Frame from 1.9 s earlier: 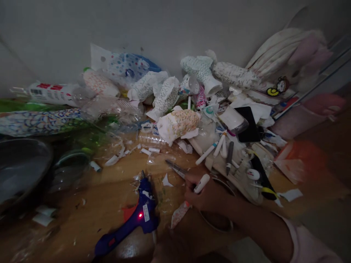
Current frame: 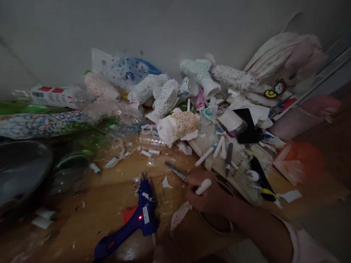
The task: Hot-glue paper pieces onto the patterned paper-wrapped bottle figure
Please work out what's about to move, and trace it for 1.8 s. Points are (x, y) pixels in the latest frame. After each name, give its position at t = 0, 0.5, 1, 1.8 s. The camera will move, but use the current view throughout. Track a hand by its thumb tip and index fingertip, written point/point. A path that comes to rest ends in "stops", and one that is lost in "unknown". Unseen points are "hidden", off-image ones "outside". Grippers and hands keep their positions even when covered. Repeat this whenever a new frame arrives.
white marker with orange tip: (200, 191) (202, 191) (208, 175) (209, 174)
right hand: (189, 189)/(200, 195) (191, 191)/(204, 194) (199, 171)/(209, 176) (198, 169)/(208, 175)

